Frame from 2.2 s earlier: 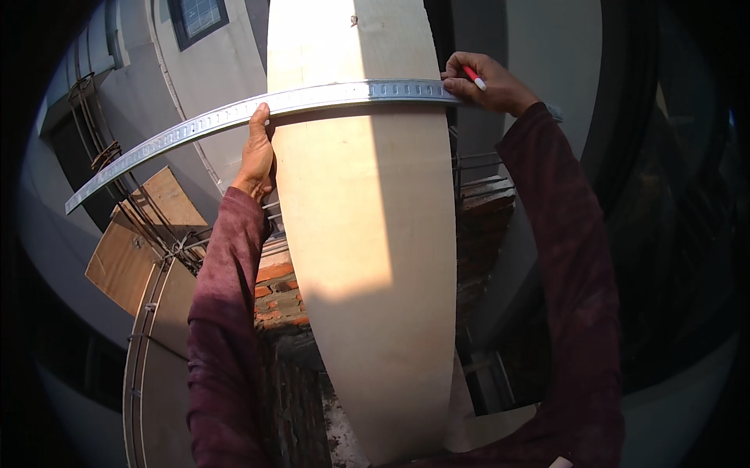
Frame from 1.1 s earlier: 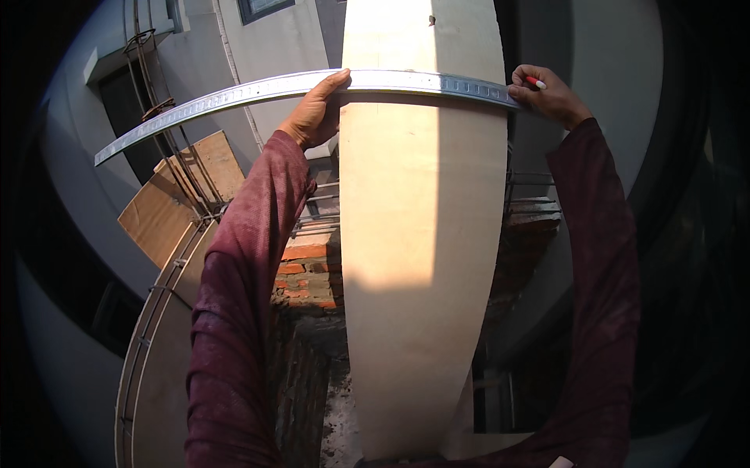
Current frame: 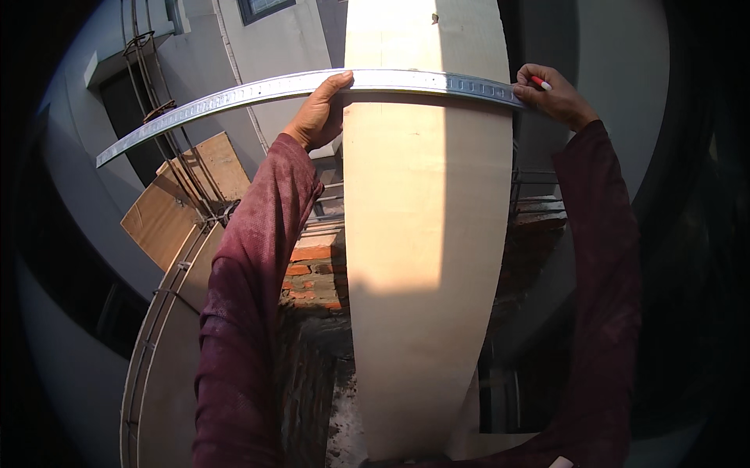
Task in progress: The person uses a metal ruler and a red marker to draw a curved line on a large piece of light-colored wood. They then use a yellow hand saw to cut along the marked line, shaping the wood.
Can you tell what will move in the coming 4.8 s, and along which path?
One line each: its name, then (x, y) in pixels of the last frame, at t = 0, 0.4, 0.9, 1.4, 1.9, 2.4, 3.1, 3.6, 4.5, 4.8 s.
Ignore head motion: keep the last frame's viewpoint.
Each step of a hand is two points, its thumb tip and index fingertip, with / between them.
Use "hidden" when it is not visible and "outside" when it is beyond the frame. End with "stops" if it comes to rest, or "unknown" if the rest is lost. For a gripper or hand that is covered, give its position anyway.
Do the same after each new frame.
long metal ruler: (357, 81) (357, 82) (376, 82) (359, 82) (336, 83) (331, 82) (372, 83) (384, 85) (358, 65) (402, 103)
red marker: (539, 82) (535, 83) (532, 82) (559, 73) (396, 101) (386, 100) (438, 100) (589, 145) (534, 82) (557, 177)
long light plywood board: (428, 158) (428, 158) (428, 158) (428, 158) (428, 158) (428, 158) (428, 158) (428, 158) (427, 155) (426, 192)
left hand: (346, 71)/(363, 79) (345, 73)/(362, 80) (343, 77)/(362, 82) (347, 77)/(362, 86) (354, 79)/(371, 90) (354, 76)/(372, 86) (351, 77)/(368, 85) (349, 79)/(360, 85) (374, 107)/(377, 98) (377, 132)/(382, 127)
right hand: (509, 86)/(524, 89) (508, 89)/(521, 91) (506, 90)/(520, 93) (551, 50)/(523, 45) (376, 105)/(376, 98) (364, 105)/(366, 95) (415, 106)/(417, 102) (571, 137)/(573, 137) (515, 55)/(524, 85) (570, 114)/(553, 143)

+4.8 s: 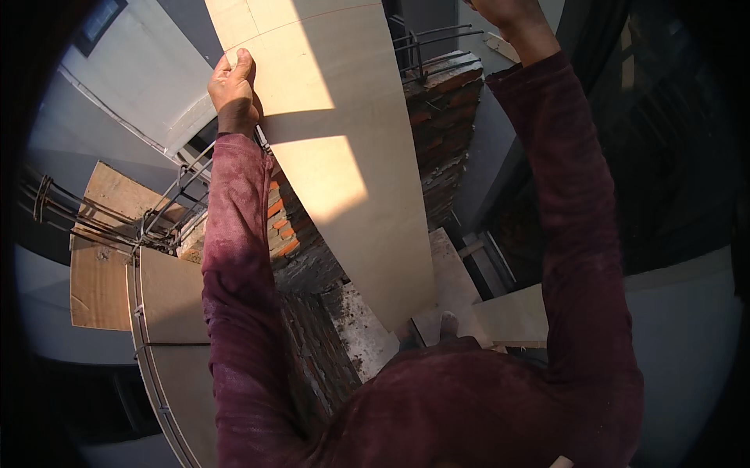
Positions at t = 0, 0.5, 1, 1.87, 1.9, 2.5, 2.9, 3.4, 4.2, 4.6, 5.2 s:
long metal ruler: (251, 3) (380, 44) (384, 66) (419, 114) (415, 115) (368, 220) (364, 238) (348, 230) (384, 247) (386, 215) (371, 233)
red marker: (469, 6) (535, 202) (519, 225) (511, 268) (508, 265) (572, 461) (543, 339) (453, 274) (582, 258) (528, 251) (511, 308)
white marker cap: hidden hidden hidden hidden hidden hidden (482, 320) (413, 258) (412, 260) (447, 234) (453, 273)
long light plywood board: (322, 82) (371, 142) (362, 144) (388, 123) stops
left hand: (243, 50)/(247, 43) (329, 118)/(336, 121) (353, 167)/(352, 166) (489, 220)/(492, 164) (488, 223)/(494, 173) (427, 280)/(417, 224) (425, 293)/(427, 236) (408, 264)/(395, 230) (413, 259)/(385, 243) (443, 240)/(422, 211) (444, 272)/(441, 241)
right hand: outside (527, 165)/(493, 194) (508, 196)/(481, 223) (507, 244)/(493, 257) (508, 247)/(494, 260) outside (478, 331)/(520, 343) (415, 267)/(431, 257) (573, 253)/(587, 254) (542, 242)/(511, 243) (512, 293)/(499, 293)

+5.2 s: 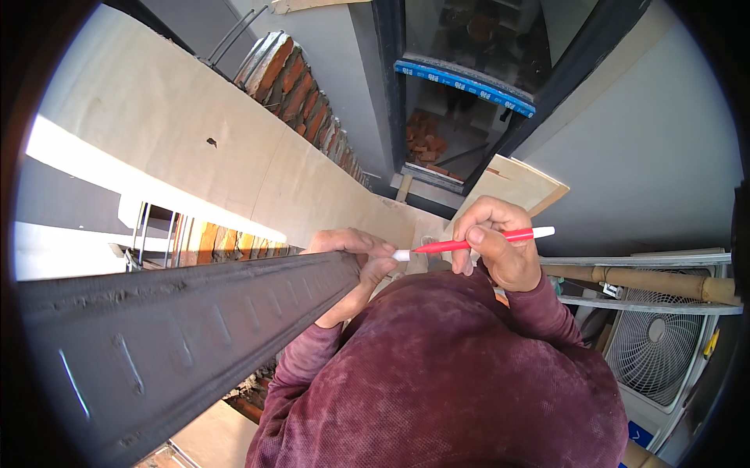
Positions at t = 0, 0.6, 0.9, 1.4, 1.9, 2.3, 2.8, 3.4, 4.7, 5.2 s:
long metal ruler: (299, 290) (388, 299) (439, 302) (578, 282) (653, 311) (626, 278) (606, 254) (657, 269) (600, 205) (568, 223)
red marker: (483, 241) (471, 309) (495, 325) (558, 322) (685, 404) hidden hidden hidden (693, 393) (693, 393)
white marker cap: (401, 255) (426, 297) (507, 302) (568, 303) (698, 399) hidden hidden hidden hidden hidden
left hand: (392, 260)/(363, 240) (414, 297)/(380, 269) (453, 312)/(424, 283) (535, 298)/(527, 258) (573, 310)/(565, 275) (552, 290)/(538, 257) (534, 273)/(523, 253) (549, 304)/(560, 259) (348, 340)/(347, 329) (395, 459)/(408, 379)
right hand: (472, 228)/(459, 236) (448, 312)/(448, 308) (465, 321)/(462, 319) (565, 316)/(559, 307) (688, 402)/(693, 403) (692, 410)/(700, 396) unknown

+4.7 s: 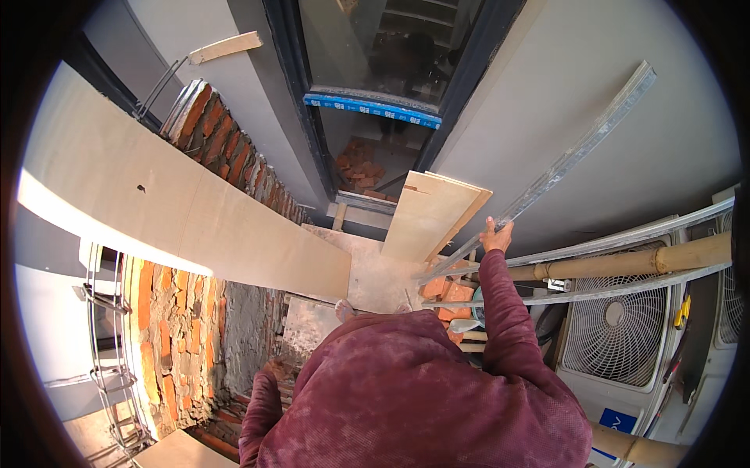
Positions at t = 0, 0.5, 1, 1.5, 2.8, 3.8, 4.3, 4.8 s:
long metal ruler: (521, 205) (494, 229) (495, 221) (495, 221) (495, 221) (495, 221) hidden hidden
long light plywood board: (170, 205) (170, 205) (170, 205) (170, 205) (149, 185) (127, 178) (101, 167) (105, 297)
yellow hand saw: (683, 310) (683, 310) (683, 310) (683, 310) (653, 388) (532, 251) (388, 140) (315, 132)
left hand: (292, 367)/(291, 357) outside/(317, 396) (294, 401)/(304, 338) (324, 347)/(349, 304) (205, 153)/(209, 138) (196, 175)/(179, 160) (208, 165)/(200, 158) (197, 227)/(168, 229)
right hand: (489, 218)/(501, 222) (475, 233)/(485, 233) (474, 262)/(483, 259) (537, 329)/(541, 323) (621, 386)/(623, 387) (512, 314)/(508, 293) (399, 194)/(394, 188) (344, 191)/(332, 181)

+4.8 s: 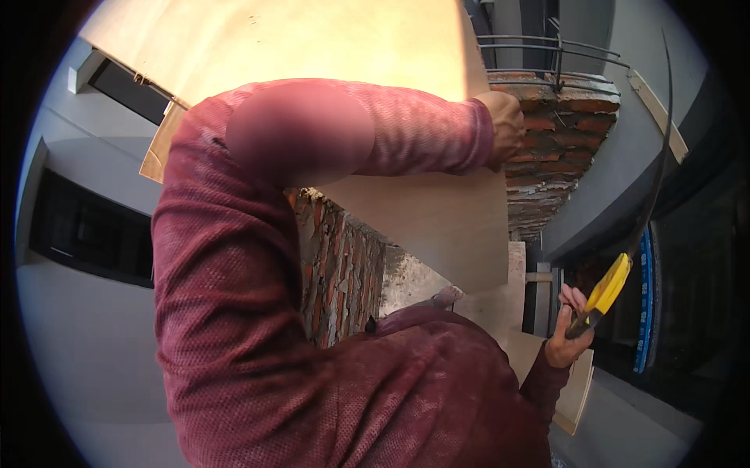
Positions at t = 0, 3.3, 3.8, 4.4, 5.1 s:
long light plywood board: (375, 76) (141, 210) (202, 184) (183, 211) (201, 172)
yellow hand saw: (618, 269) hidden hidden outside (238, 166)
left hand: (494, 166)/(478, 135) (49, 317)/(58, 315) (102, 187)/(108, 208) (116, 199)/(119, 214) (134, 138)/(140, 147)
right hand: (568, 308)/(575, 290) (67, 112)/(75, 80) outside outside (287, 279)/(274, 209)

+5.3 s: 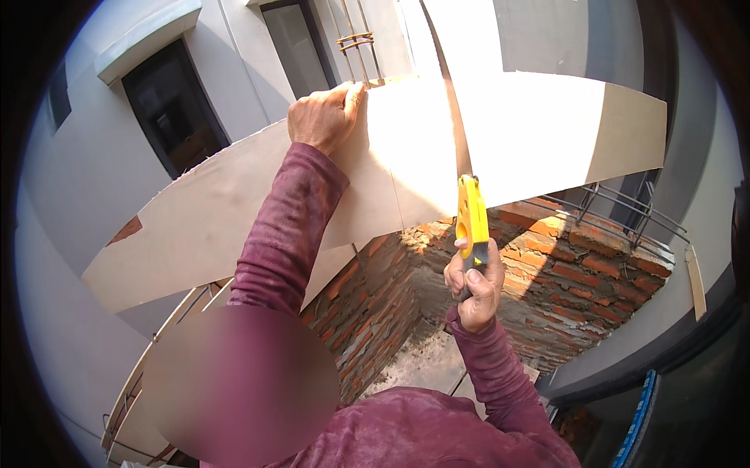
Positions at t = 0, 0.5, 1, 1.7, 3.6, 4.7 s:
long light plywood board: (393, 154) (388, 156) (387, 157) (381, 158) (378, 160) (372, 162)
yellow hand saw: (470, 191) (422, 223) (420, 231) (423, 242) (427, 248) (417, 234)
right hand: (473, 272)/(460, 242) (446, 283)/(420, 266) (442, 288)/(421, 273) (440, 305)/(422, 288) (449, 308)/(430, 292) (445, 301)/(423, 288)

